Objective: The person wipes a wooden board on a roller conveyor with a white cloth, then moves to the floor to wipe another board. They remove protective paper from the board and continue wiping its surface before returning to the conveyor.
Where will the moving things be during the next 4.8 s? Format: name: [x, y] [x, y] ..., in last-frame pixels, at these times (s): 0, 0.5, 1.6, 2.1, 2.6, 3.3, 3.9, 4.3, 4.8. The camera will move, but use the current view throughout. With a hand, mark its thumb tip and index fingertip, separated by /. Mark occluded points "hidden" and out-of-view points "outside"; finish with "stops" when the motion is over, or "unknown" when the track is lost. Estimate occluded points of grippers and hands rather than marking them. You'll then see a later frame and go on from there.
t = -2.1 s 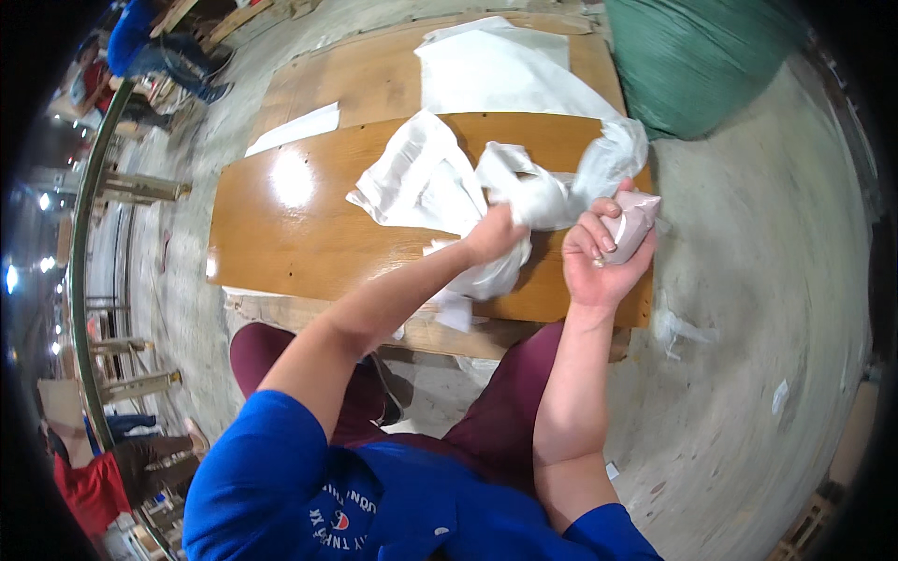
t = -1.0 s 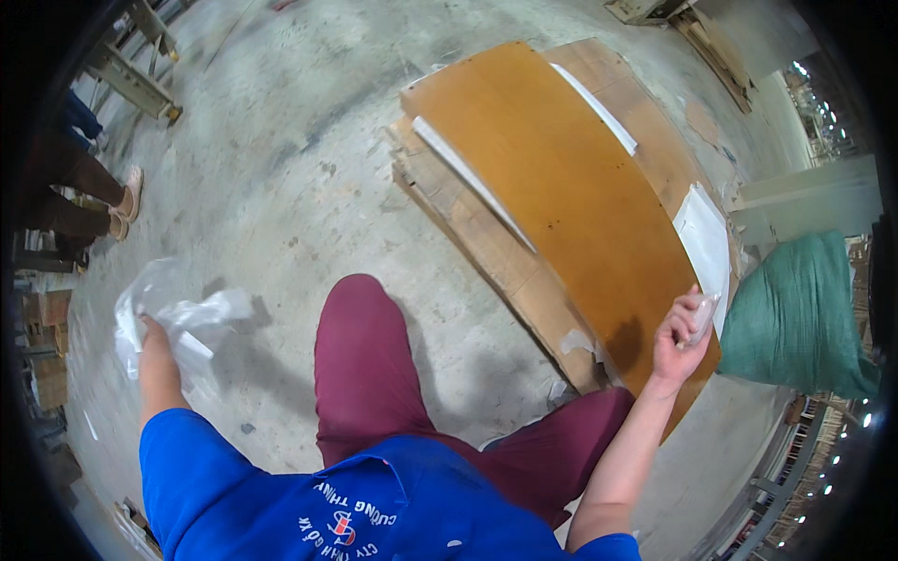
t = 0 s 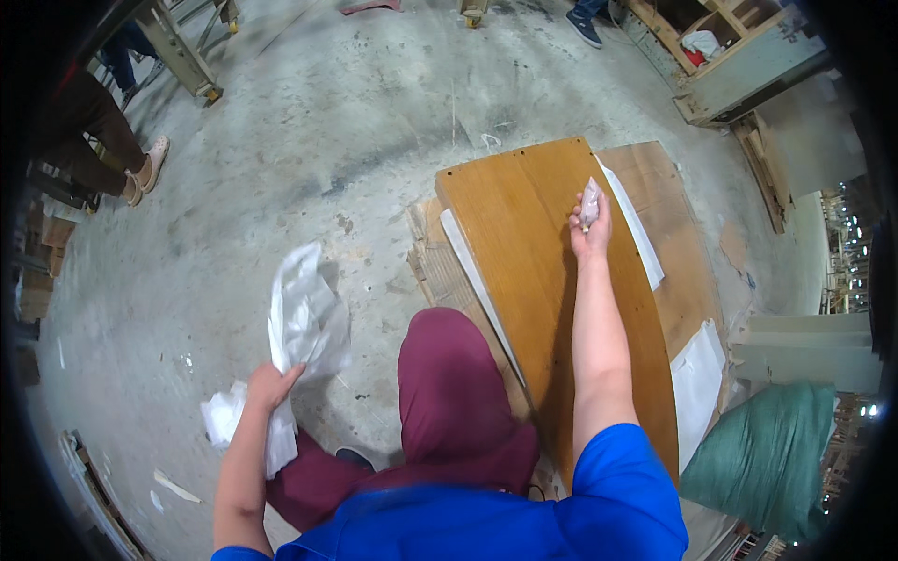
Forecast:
white cloth: [283, 353] [281, 435] [290, 437] [294, 433] [293, 431] [300, 430] [299, 434] [307, 438] [306, 421]
small pink glue bag: [589, 205] [594, 149] [584, 148] [546, 155] [539, 155] [481, 168] [472, 171] [488, 205] [500, 228]
left hand: [296, 367]/[282, 373] [273, 418]/[268, 411] [292, 428]/[287, 424] [294, 418]/[290, 414] [298, 416]/[294, 411] [302, 412]/[299, 409] [296, 411]/[289, 405] [300, 408]/[298, 400] [298, 386]/[295, 378]
right hand: [604, 193]/[591, 187] [586, 139]/[601, 141] [577, 138]/[593, 136] [539, 148]/[552, 140] [531, 149]/[544, 141] [473, 164]/[488, 152] [460, 167]/[476, 155] [478, 202]/[490, 188] [494, 226]/[507, 211]

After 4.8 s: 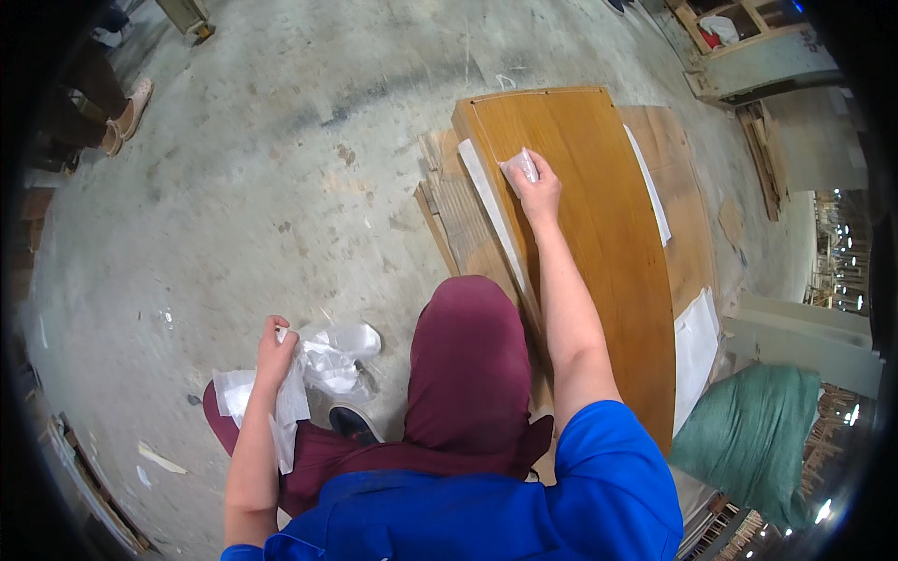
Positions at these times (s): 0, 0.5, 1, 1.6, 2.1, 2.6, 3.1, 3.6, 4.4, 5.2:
white cloth: [299, 376] [361, 308] [395, 196] [379, 141] [359, 114] [385, 153] [388, 142] [403, 136] [418, 188] [427, 179]
small pink glue bag: [521, 167] [596, 225] [604, 237] stops
left hand: [290, 336]/[286, 327] [378, 234]/[369, 251] [460, 203]/[502, 180] [425, 153]/[480, 139] [399, 123]/[440, 99] [423, 170]/[415, 146] [435, 137]/[443, 95] [441, 145]/[447, 98] [490, 166]/[437, 122] [470, 112]/[412, 89]
right hand: [515, 163]/[528, 150] [610, 218]/[599, 198] [614, 231]/[607, 209] [612, 234]/[605, 212] [610, 231]/[603, 210] [610, 230]/[604, 209] [612, 234]/[605, 213] stops

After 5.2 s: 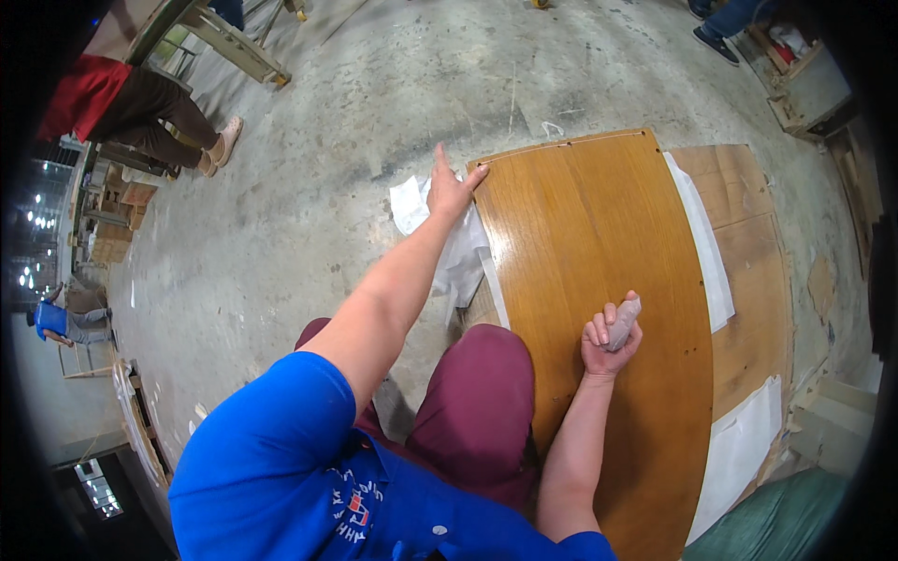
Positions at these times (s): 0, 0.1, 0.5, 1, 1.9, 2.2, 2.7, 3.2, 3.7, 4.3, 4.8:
white cloth: [446, 238] [444, 234] [434, 256] [435, 274] [448, 255] [444, 246] [464, 238] [431, 240] [406, 314] [438, 256] [443, 252]
small pink glue bag: [623, 323] [622, 320] [621, 317] [622, 320] [618, 312] [623, 317] [620, 316] [626, 317] [640, 279] [671, 152] [663, 139]
left hand: [488, 169]/[433, 147] [476, 160]/[422, 146] [451, 195]/[423, 207] [449, 224]/[444, 218] [470, 187]/[436, 169] [494, 236]/[482, 213] [478, 185]/[467, 181] [401, 218]/[386, 217] [408, 313]/[408, 302] [527, 278]/[493, 243] [525, 279]/[489, 250]
right hand: [636, 318]/[633, 289] [633, 315]/[630, 285] [635, 314]/[630, 283] [635, 311]/[629, 283] [634, 306]/[627, 275] [636, 314]/[629, 282] [633, 316]/[628, 283] [640, 318]/[635, 286] [656, 272]/[650, 252] [668, 138]/[678, 138] [657, 127]/[671, 127]

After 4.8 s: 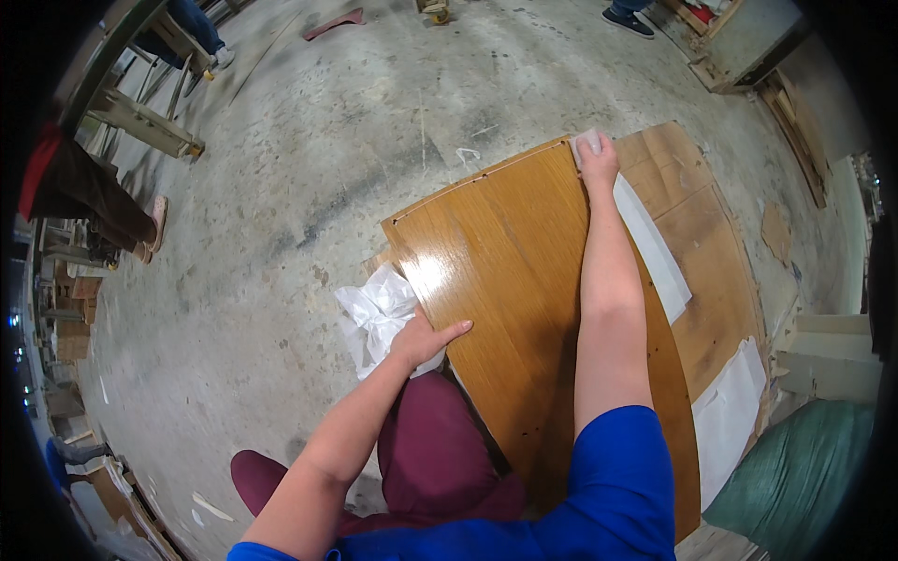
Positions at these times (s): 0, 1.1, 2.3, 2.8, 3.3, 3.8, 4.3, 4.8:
white cloth: [380, 316] [377, 312] [374, 306] [338, 384] [393, 406] [420, 418] [407, 418] [483, 429]
small pink glue bag: [585, 146] [608, 190] [653, 303] [607, 342] outside outside [638, 498] [672, 355]
left hand: [467, 327]/[426, 301] [458, 321]/[423, 296] [448, 321]/[427, 299] [324, 394]/[323, 387] [381, 392]/[385, 385] [401, 395]/[405, 378] [423, 402]/[438, 379] [535, 434]/[543, 418]
right hand: [577, 136]/[592, 131] [606, 183]/[616, 178] [665, 297]/[669, 291] [623, 339]/[615, 308] outside/[639, 551] outside [654, 499]/[659, 482] [683, 353]/[688, 333]

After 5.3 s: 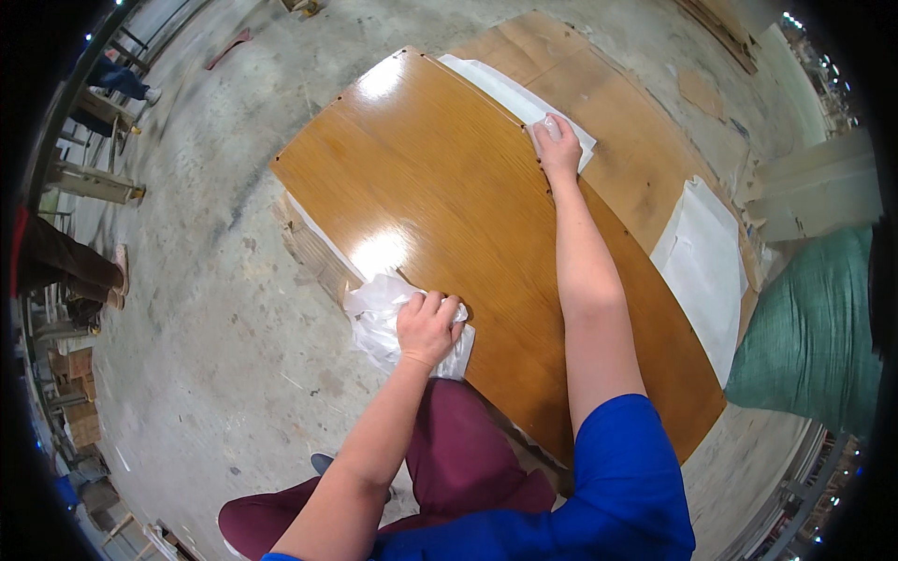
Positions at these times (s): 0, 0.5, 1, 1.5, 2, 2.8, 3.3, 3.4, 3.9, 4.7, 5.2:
small pink glue bag: [546, 132] [566, 155] [626, 232] [640, 246] [672, 304] [700, 359] [711, 387] [715, 399] [717, 404] [720, 415] [715, 425]
left hand: [457, 321]/[456, 302] [456, 321]/[455, 300] [448, 315]/[448, 297] [445, 312]/[445, 294] [439, 304]/[439, 285] [436, 310]/[435, 288] stops
right hand: [535, 122]/[546, 114] [561, 145]/[571, 139] [628, 223]/[634, 216] [641, 237]/[647, 234] [677, 298]/[681, 293] unknown

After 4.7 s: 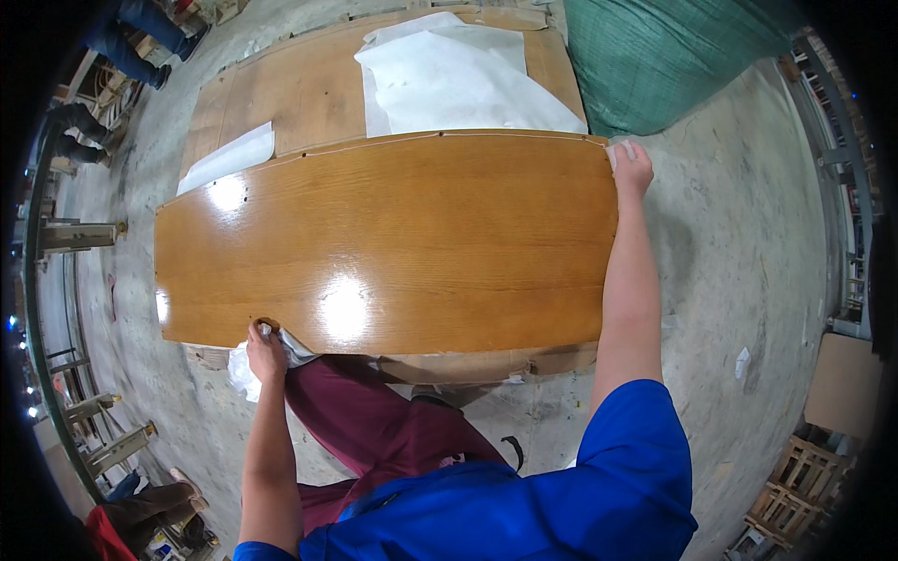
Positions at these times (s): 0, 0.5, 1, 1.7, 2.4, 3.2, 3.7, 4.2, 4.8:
white cloth: [255, 362] [253, 362] [256, 361] [255, 360] [257, 357] [298, 454] [310, 494] [307, 500] [320, 491]
small pink glue bag: [620, 153] [623, 166] [632, 237] [636, 257] [633, 325] [312, 300] [269, 313] [266, 295] [265, 193]
left hand: [271, 331]/[257, 320] [270, 331]/[257, 319] [270, 333]/[258, 319] [271, 332]/[260, 317] [273, 331]/[262, 316] [279, 438]/[273, 434] [301, 476]/[296, 466] [306, 487]/[298, 475] [319, 476]/[312, 465]
right hand: [620, 141]/[627, 138] [623, 157]/[632, 153] [630, 225]/[637, 220] [635, 249]/[643, 243] [631, 316]/[639, 309] [305, 289]/[302, 276] [260, 317]/[259, 299] [257, 299]/[258, 285] [252, 196]/[261, 183]

